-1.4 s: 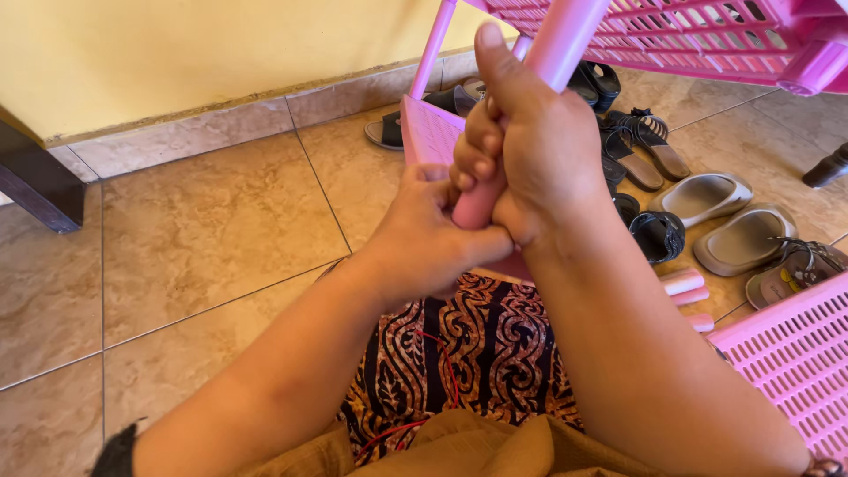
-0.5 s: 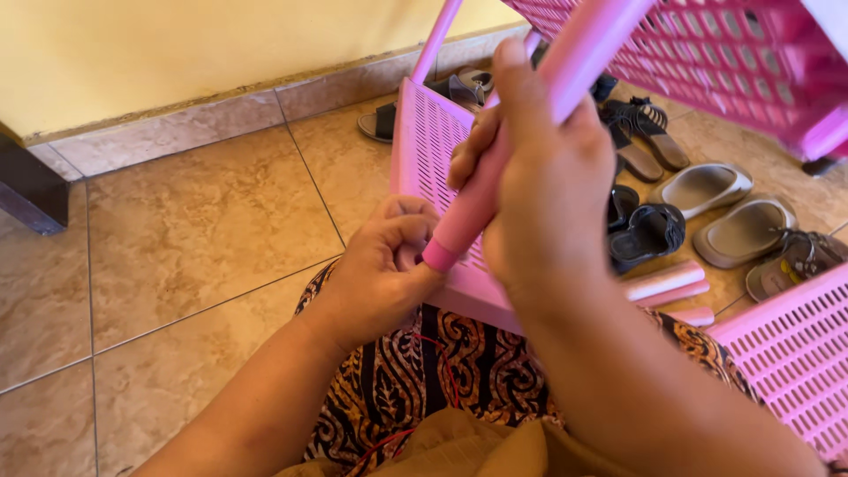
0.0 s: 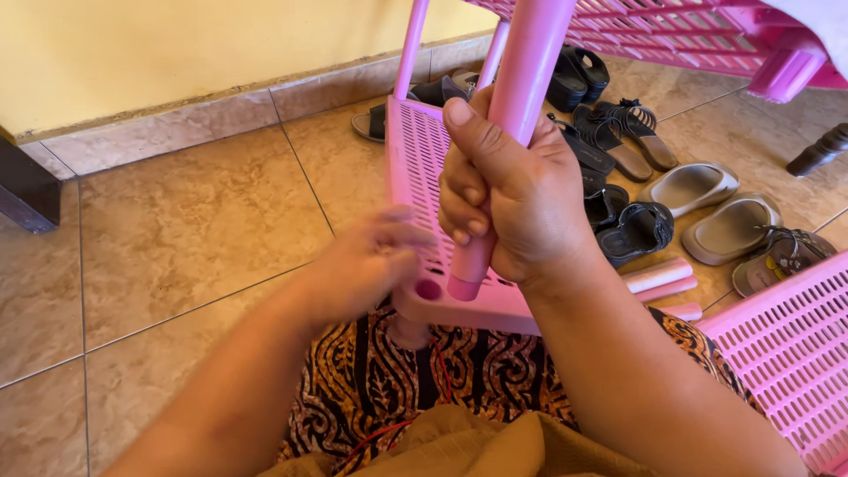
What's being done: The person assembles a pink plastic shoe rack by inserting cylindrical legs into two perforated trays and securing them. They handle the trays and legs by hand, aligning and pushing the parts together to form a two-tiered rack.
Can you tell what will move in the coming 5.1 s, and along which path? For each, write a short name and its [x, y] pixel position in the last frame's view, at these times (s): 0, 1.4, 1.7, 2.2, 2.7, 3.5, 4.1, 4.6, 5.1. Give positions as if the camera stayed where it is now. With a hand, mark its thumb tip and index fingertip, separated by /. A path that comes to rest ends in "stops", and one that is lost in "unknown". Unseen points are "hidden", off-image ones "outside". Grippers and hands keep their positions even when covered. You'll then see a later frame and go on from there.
pink perforated tray: [676, 33] hidden [578, 35] [514, 29] [500, 28] outside [218, 13] outside [549, 17]
pink perforated tray with white patch: [437, 199] [437, 199] [437, 199] [437, 199] [450, 197] [451, 135] [410, 157] [425, 161] [450, 117]
pink cylindrical leg: [510, 139] [576, 226] [571, 216] [562, 225] [570, 227] [570, 227] [570, 227] [570, 227] hidden
pink cylindrical leg: [412, 44] [412, 44] [412, 44] [412, 44] [437, 24] outside [462, 16] [601, 47] [630, 125]
pink cylindrical leg: [494, 56] [494, 56] [494, 56] [494, 56] [519, 88] outside [557, 7] [687, 78] [663, 170]
right hand: [459, 102]/[477, 139] [553, 240]/[572, 213] [531, 251]/[541, 233] [526, 247]/[553, 241] [492, 217]/[477, 221] [445, 200]/[459, 183] [427, 212]/[422, 203] [687, 204]/[616, 160] [596, 214]/[575, 178]

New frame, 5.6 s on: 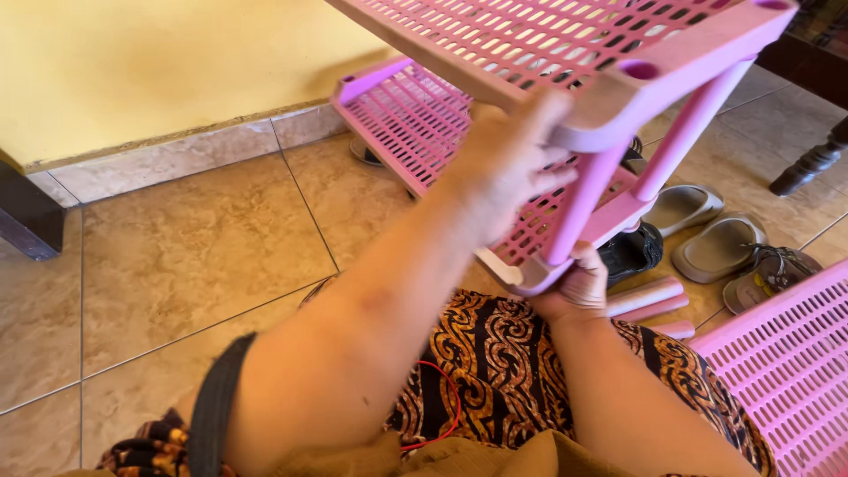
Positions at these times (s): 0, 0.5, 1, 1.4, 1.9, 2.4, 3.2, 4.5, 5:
pink perforated tray: [556, 37] [482, 49] [495, 62] [484, 61] [500, 65] [498, 60] [495, 71] [381, 34] [345, 31]
pink perforated tray with white patch: [457, 159] [482, 207] [430, 227] [408, 232] [433, 225] [449, 226] [459, 233] [462, 169] [472, 213]
pink cylindrical leg: [686, 133] [598, 170] [598, 184] [585, 176] [598, 185] [613, 169] [611, 187] [586, 124] [529, 159]
pink cylindrical leg: [583, 199] [463, 200] [458, 210] [440, 213] [462, 214] [478, 204] [483, 225] [409, 131] [318, 138]
left hand: [569, 95]/[569, 109] [406, 82]/[446, 92] [434, 102]/[435, 105] [511, 147]/[447, 109] [522, 138]/[444, 132] [523, 133]/[448, 131] [535, 138]/[448, 141] [593, 65]/[561, 109] outside/[477, 2]
right hand: [567, 249]/[546, 209] [475, 276]/[459, 281] [432, 189]/[418, 172] [440, 191]/[436, 189] [446, 185]/[448, 176] [458, 183]/[442, 169] [443, 164]/[444, 157] [551, 83]/[565, 90] [488, 141]/[501, 152]

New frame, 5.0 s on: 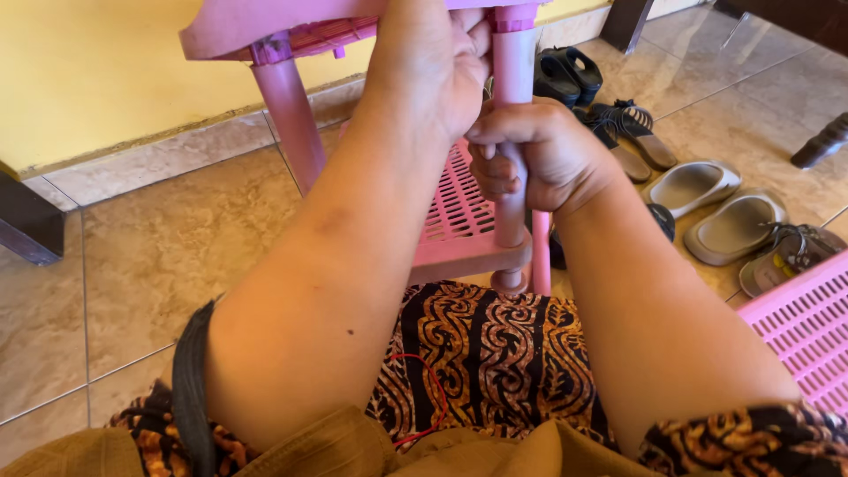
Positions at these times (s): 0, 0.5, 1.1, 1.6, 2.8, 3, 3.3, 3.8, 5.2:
pink perforated tray: [325, 19] [323, 23] [312, 21] [315, 22] [360, 10] [366, 15] [362, 18] [272, 25] [399, 33]
pink perforated tray with white patch: [457, 199] [443, 206] [442, 204] [440, 212] [401, 173] [403, 170] [406, 174] [409, 188] [405, 180]
pink cylindrical leg: [511, 139] [495, 149] [490, 144] [486, 156] [504, 158] [502, 166] [505, 163] [466, 129] [501, 178]
pink cylindrical leg: [294, 133] [284, 146] [273, 139] [271, 151] [296, 160] [296, 162] [295, 167] [246, 134] [307, 164]
left hand: outside outside outside/[521, 2] outside/[506, 1] [534, 17]/[533, 33] [544, 33]/[516, 17] [550, 30]/[504, 16] outside/[500, 16] [442, 292]/[464, 261]
right hand: [477, 123]/[491, 133] [472, 151]/[476, 158] [454, 138]/[459, 148] [455, 126]/[458, 159] outside outside outside [505, 157]/[438, 169] [461, 180]/[473, 200]

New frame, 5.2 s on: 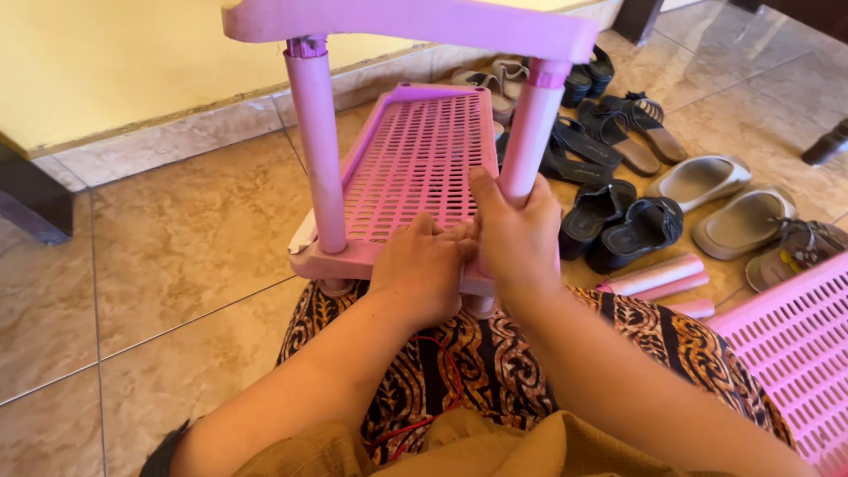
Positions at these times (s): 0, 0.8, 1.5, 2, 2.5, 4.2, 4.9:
pink perforated tray: [417, 20] [403, 21] [377, 29] [375, 34] [373, 32] [323, 29] [377, 30]
pink perforated tray with white patch: [417, 172] [420, 170] [413, 167] [412, 170] [412, 169] [443, 183] [443, 183]
pink cylindrical leg: [517, 172] [509, 178] [502, 152] [502, 154] [504, 153] [573, 191] [545, 233]
pink cylindrical leg: [319, 152] [310, 153] [295, 147] [298, 140] stops
left hand: [451, 287]/[474, 256] [447, 290]/[455, 254] [443, 286]/[461, 256] [452, 292]/[456, 264] [450, 293]/[474, 260] outside [407, 92]/[414, 75]
right hand: [475, 173]/[487, 194] [460, 178]/[483, 192] [460, 147]/[475, 162] [471, 160]/[478, 176] [475, 141]/[492, 175] [556, 197]/[575, 180] [516, 239]/[524, 231]

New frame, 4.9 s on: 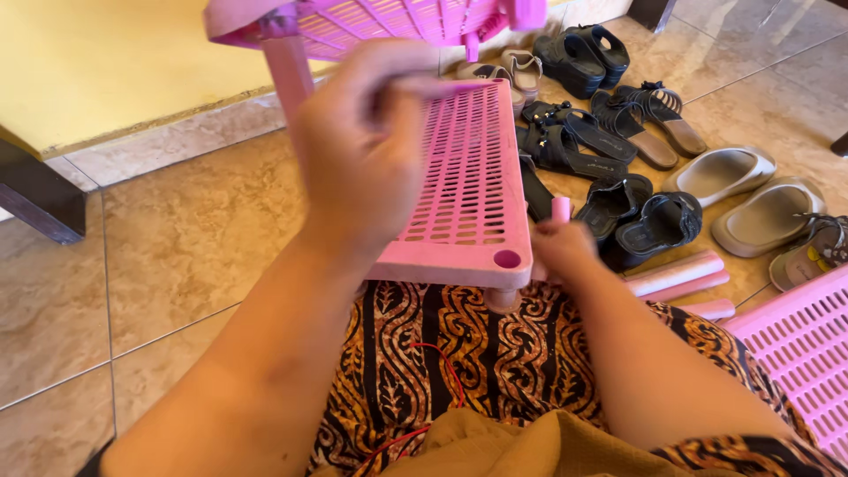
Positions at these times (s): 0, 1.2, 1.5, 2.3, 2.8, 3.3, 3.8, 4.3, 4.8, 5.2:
pink perforated tray: [384, 21] [505, 37] [471, 26] [309, 47] [182, 110] [189, 156] [115, 32] [267, 33] [283, 72] [164, 155]
pink perforated tray with white patch: [450, 179] [457, 191] [453, 180] [449, 169] [456, 170] [468, 159] [458, 169] [462, 178] [419, 178] [419, 178]
pink cylindrical leg: [559, 232] [529, 249] [529, 249] [529, 249] [529, 249] [529, 249] hidden hidden hidden hidden
pink cylindrical leg: [297, 106] [403, 150] [388, 145] [388, 152] [372, 166] [362, 176] [393, 178] [413, 177] [403, 173] [403, 173]
left hand: [417, 87]/[424, 69] [443, 95]/[424, 128] [428, 96]/[427, 127] [444, 277]/[420, 256] [438, 286]/[418, 263] [187, 187]/[301, 134] outside/[66, 71] [183, 46]/[257, 22] [18, 175]/[174, 138] outside/[54, 215]
right hand: [529, 237]/[537, 229] [363, 224]/[367, 223] [351, 191]/[359, 200] [354, 196]/[379, 198] [337, 196]/[369, 212] [325, 195]/[344, 198] [359, 215]/[385, 227] [393, 197]/[387, 169] outside [248, 170]/[231, 134]

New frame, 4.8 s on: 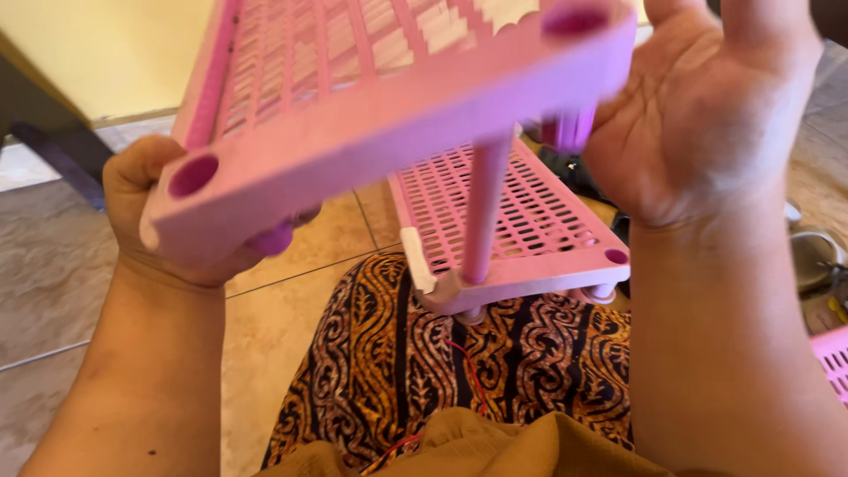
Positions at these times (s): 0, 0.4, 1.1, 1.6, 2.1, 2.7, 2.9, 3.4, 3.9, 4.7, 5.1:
pink perforated tray: [378, 86] [251, 147] [233, 219] [247, 247] [261, 264] stops
pink perforated tray with white patch: [504, 219] [504, 219] [504, 219] [504, 219] [504, 219] [488, 185] [505, 157] [523, 163] [519, 156] [544, 172] [544, 167]
pink cylindrical leg: [485, 199] [485, 199] [485, 199] [485, 199] [485, 199] [531, 184] [581, 133] [599, 159] [601, 180] [620, 250] [604, 276]
left hand: [175, 147]/[296, 131] [83, 227]/[158, 187] [84, 283]/[145, 267] [147, 348]/[157, 353] [194, 348]/[162, 355] [466, 241]/[440, 220] [471, 205]/[486, 209] [496, 229]/[509, 222] [500, 230]/[513, 231] [450, 217]/[467, 225] [450, 219]/[473, 221]
right hand: outside [354, 166]/[338, 134] [299, 262]/[302, 244] [264, 321]/[284, 305] [314, 254]/[303, 239] [487, 195]/[500, 205] [539, 120]/[539, 146] [547, 146]/[552, 182] [572, 160]/[567, 193] [589, 275]/[610, 261] [576, 285]/[588, 275]

